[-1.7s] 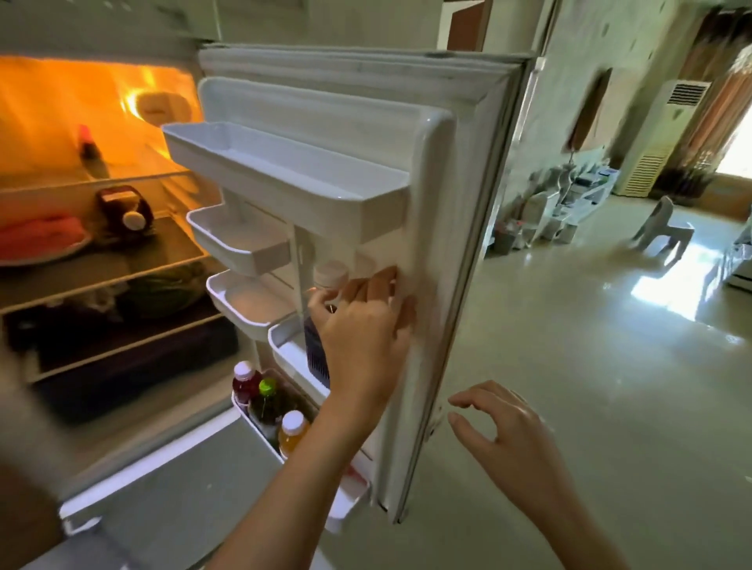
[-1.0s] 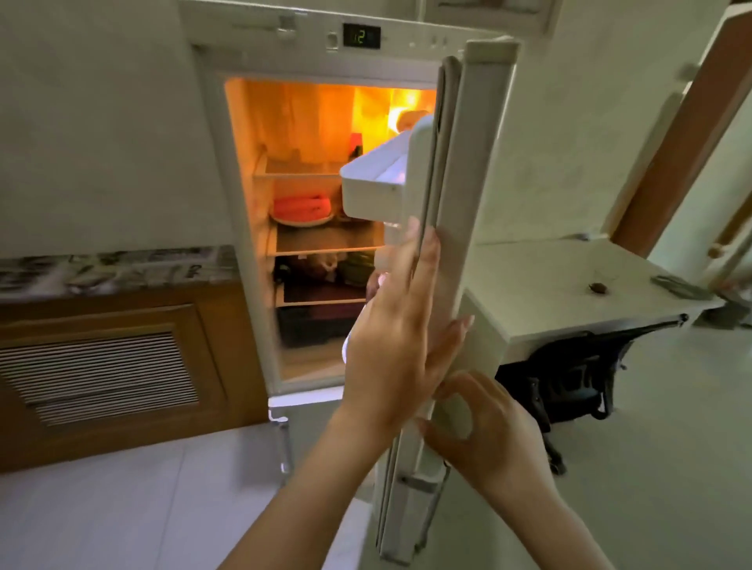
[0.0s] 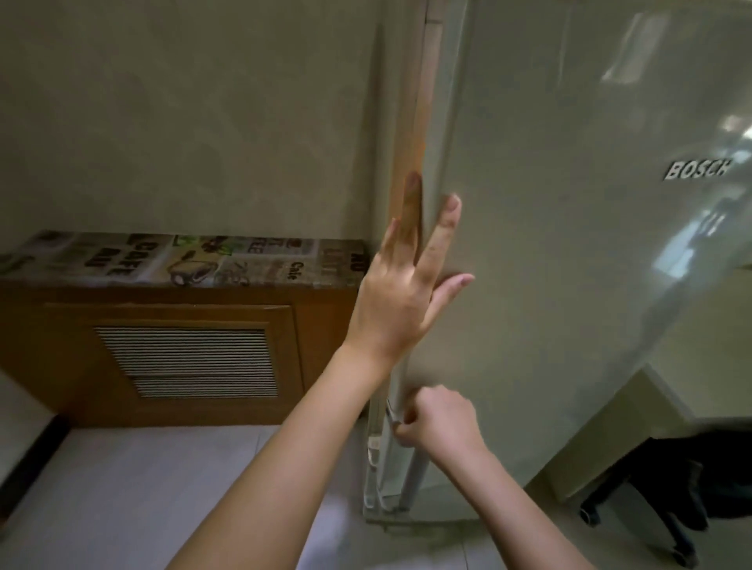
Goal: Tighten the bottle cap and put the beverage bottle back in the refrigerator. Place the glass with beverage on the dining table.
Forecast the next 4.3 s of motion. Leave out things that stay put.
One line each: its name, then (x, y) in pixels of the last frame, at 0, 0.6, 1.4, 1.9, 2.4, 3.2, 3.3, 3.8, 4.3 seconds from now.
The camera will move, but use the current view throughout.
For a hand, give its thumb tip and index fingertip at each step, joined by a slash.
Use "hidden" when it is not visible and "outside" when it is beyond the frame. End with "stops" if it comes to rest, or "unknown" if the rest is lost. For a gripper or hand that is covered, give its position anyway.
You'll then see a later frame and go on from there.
upper refrigerator door: (552, 259) (516, 228) (532, 231) (541, 254) stops
left hand: (472, 270)/(449, 193) (436, 241)/(414, 191) (410, 251)/(407, 200) (429, 408)/(429, 351) outside outside outside outside outside
right hand: (402, 426)/(418, 424) (383, 368)/(396, 365) (384, 374)/(388, 371) (462, 476)/(483, 427) outside outside outside outside outside

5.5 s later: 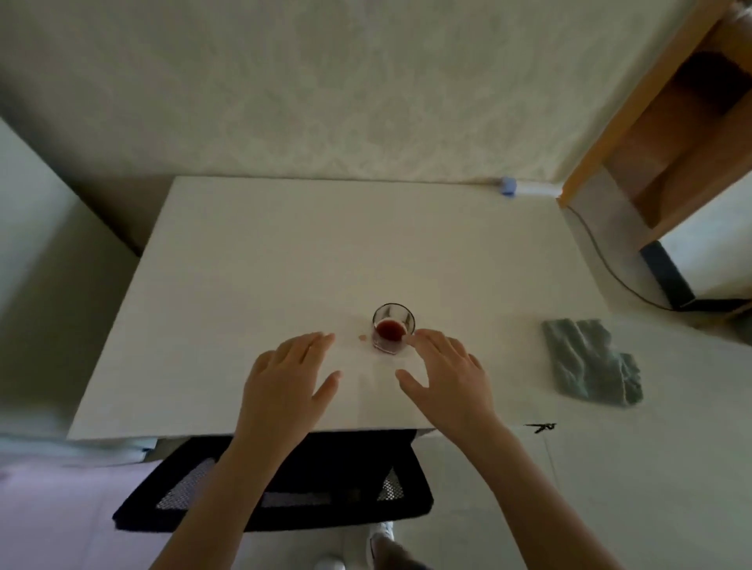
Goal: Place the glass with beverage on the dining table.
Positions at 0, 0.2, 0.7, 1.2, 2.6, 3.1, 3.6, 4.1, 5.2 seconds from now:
small glass of red beverage: (392, 328) (392, 328) (389, 330) (386, 332) outside hidden hidden hidden hidden
left hand: (336, 371)/(326, 341) (338, 364)/(331, 333) (333, 356)/(323, 326) (321, 365)/(308, 333) unknown
right hand: (399, 369)/(405, 334) (395, 351)/(397, 315) (382, 347)/(385, 299) (377, 344)/(377, 309) unknown

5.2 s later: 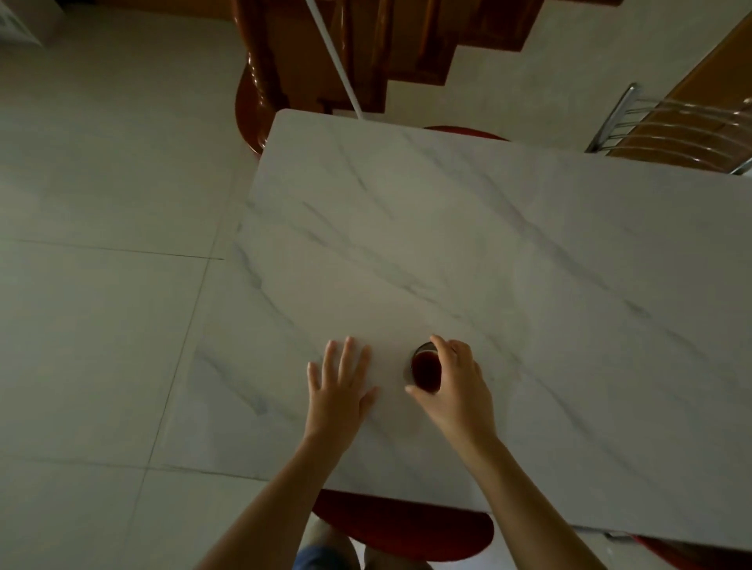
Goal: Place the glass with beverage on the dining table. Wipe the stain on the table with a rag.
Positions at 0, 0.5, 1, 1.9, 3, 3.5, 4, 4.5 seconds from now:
left hand: (375, 392)/(364, 362) (370, 402)/(364, 364) (309, 396)/(290, 344) outside unknown
right hand: (407, 384)/(435, 335) (393, 386)/(442, 327) (383, 408)/(406, 350) outside unknown

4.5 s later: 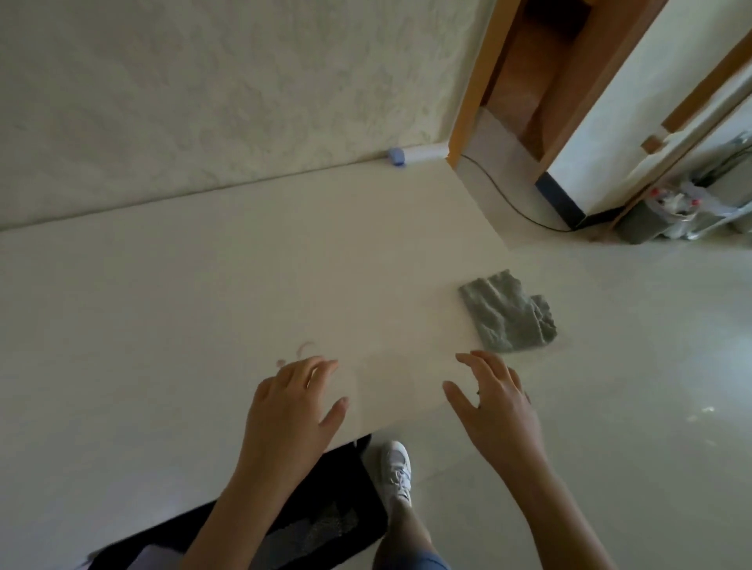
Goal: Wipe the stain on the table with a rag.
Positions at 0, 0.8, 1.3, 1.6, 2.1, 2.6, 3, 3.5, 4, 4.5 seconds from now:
gray-green rag: (506, 313) (506, 313) (362, 332) (343, 345) (305, 358) (312, 353) (369, 324) (293, 356) (402, 348) (506, 313)
left hand: (343, 399)/(329, 371) (360, 357)/(340, 332) (283, 380)/(241, 349) (271, 380)/(241, 352) (262, 377)/(232, 353) (259, 377)/(235, 354) (256, 378)/(237, 356) (255, 376)/(229, 350) (260, 375)/(236, 352) (331, 339)/(302, 318)
right hand: (445, 382)/(456, 353) (464, 336)/(484, 315) (324, 362)/(329, 341) (306, 346)/(310, 314) (265, 383)/(253, 358) (266, 363)/(267, 332) (324, 323)/(355, 287) (253, 379)/(245, 350) (369, 353)/(370, 327) (497, 298)/(504, 284)

